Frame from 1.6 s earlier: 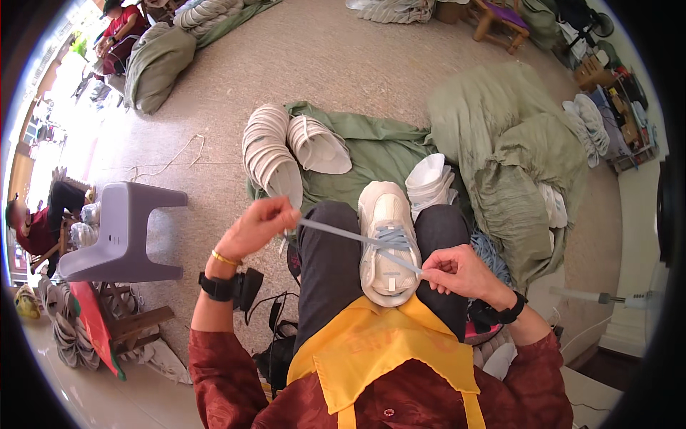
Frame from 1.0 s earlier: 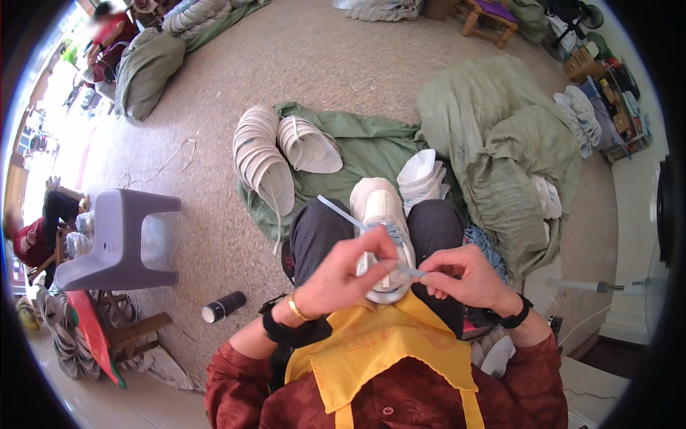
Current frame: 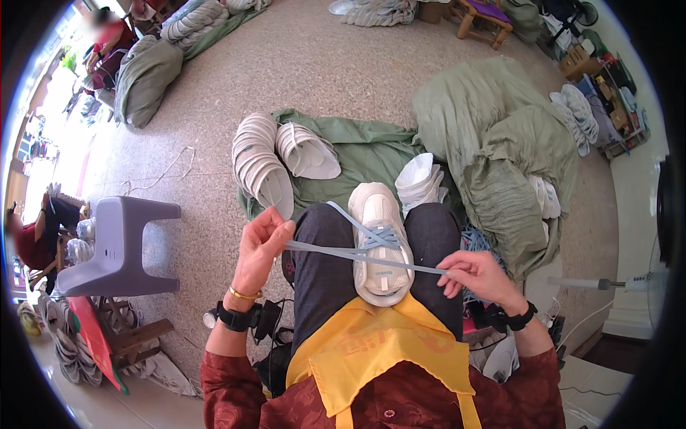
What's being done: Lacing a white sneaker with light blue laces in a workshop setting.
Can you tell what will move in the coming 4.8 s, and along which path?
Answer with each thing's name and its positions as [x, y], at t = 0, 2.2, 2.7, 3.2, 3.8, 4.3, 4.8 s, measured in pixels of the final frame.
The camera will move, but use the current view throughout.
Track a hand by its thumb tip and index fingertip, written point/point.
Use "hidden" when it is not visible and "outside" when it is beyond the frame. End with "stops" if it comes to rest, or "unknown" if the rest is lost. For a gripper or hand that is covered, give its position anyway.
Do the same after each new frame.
light blue shoelace: [375, 251] [379, 235] [376, 233] [375, 232] [380, 232] [385, 238] [376, 240]
left hand: [291, 226]/[284, 234] [373, 255]/[370, 251] [375, 255]/[374, 251] [374, 252]/[374, 248] [375, 245]/[374, 244] [363, 244]/[364, 241] [319, 233]/[316, 234]
right hand: [449, 272]/[440, 269] [395, 285]/[393, 281] [396, 286]/[394, 281] [393, 286]/[395, 282] [398, 248]/[399, 243] [421, 243]/[424, 239] [430, 236]/[434, 237]

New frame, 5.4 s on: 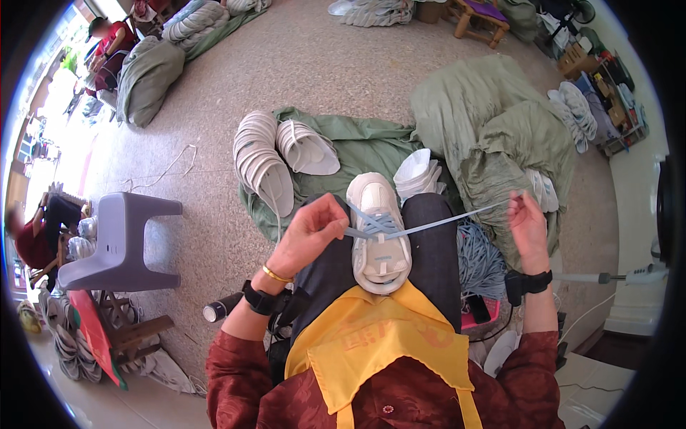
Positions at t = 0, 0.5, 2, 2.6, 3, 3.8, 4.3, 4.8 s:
light blue shoelace: [379, 228] [385, 229] [385, 225] [394, 230] [381, 220] [382, 226] stops
left hand: [348, 223]/[344, 223] [362, 226]/[364, 215] [347, 227]/[344, 225] [367, 237]/[364, 233] [381, 249]/[375, 240] [372, 251]/[369, 240] stops
right hand: [527, 192]/[520, 191] [559, 203]/[553, 202] [443, 210]/[450, 227] [477, 192]/[477, 209] [389, 245]/[385, 236] [395, 240]/[402, 235] [391, 242]/[398, 241] [390, 241]/[393, 236]

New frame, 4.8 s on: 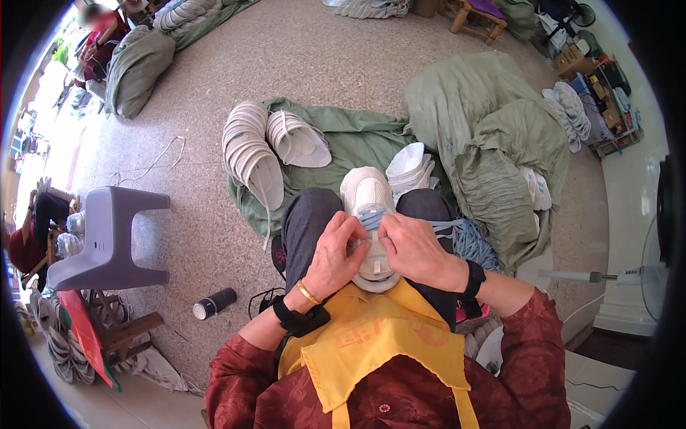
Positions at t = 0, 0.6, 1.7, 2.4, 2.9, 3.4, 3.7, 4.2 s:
left hand: [365, 246]/[361, 236] [363, 236]/[359, 233] [268, 251]/[263, 241] [338, 245]/[334, 242] [262, 261]/[260, 261] [172, 252]/[169, 252] [162, 251]/[158, 253] [149, 179]/[149, 183]
right hand: [386, 237]/[388, 233] [385, 235]/[388, 230] [411, 243]/[408, 234] [415, 226]/[417, 224] [482, 220]/[481, 216] [524, 216]/[521, 212] [538, 213]/[535, 209] [510, 172]/[506, 179]

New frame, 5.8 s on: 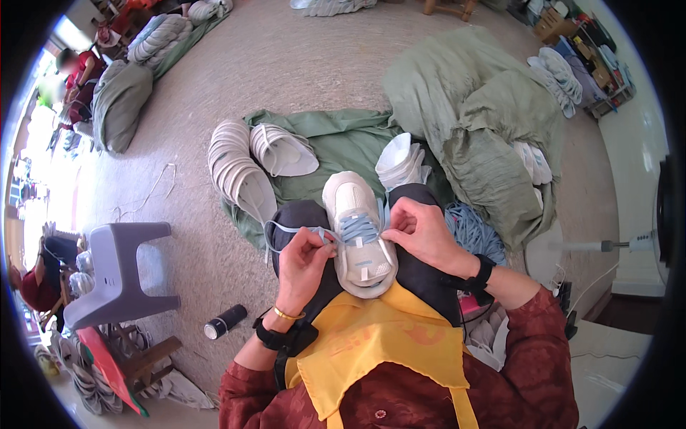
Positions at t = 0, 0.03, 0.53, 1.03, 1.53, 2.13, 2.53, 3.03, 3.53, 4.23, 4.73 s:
light blue shoelace: [357, 228] [356, 229] [356, 229] [356, 229] [356, 227] [348, 226] [343, 227] [359, 244] [354, 238] stops
left hand: [329, 246]/[322, 248] [330, 245]/[321, 247] [336, 247]/[330, 248] [334, 248]/[328, 247] [333, 246]/[324, 241] [349, 262]/[335, 251] [337, 256]/[334, 247] [361, 249]/[357, 236] [318, 266]/[315, 270] [327, 264]/[322, 256] [331, 266]/[324, 261]
right hand: [384, 232]/[387, 225] [385, 232]/[389, 224] [389, 235]/[391, 230] [389, 244]/[389, 233] [391, 252]/[386, 242] [358, 250]/[358, 245] [348, 251]/[351, 245] [385, 263]/[395, 262] [437, 242]/[445, 247] [403, 235]/[402, 219] [404, 253]/[407, 250]

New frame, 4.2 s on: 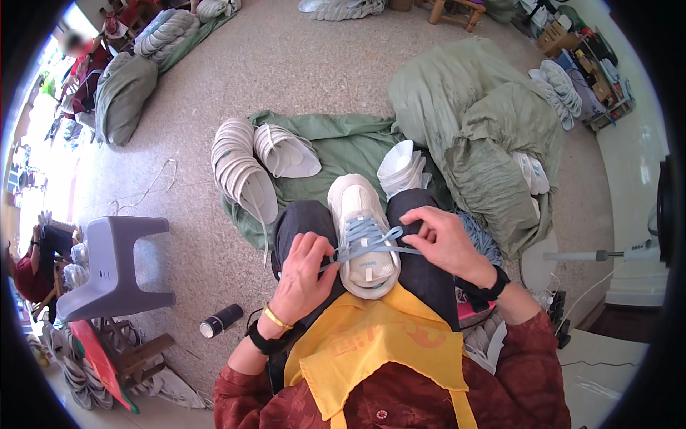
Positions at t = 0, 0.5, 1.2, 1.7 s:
left hand: [332, 263]/[328, 255] [336, 265]/[330, 260] [327, 239]/[324, 239] [341, 243]/[334, 235]
right hand: [408, 238]/[407, 222] [408, 255]/[410, 253] stops

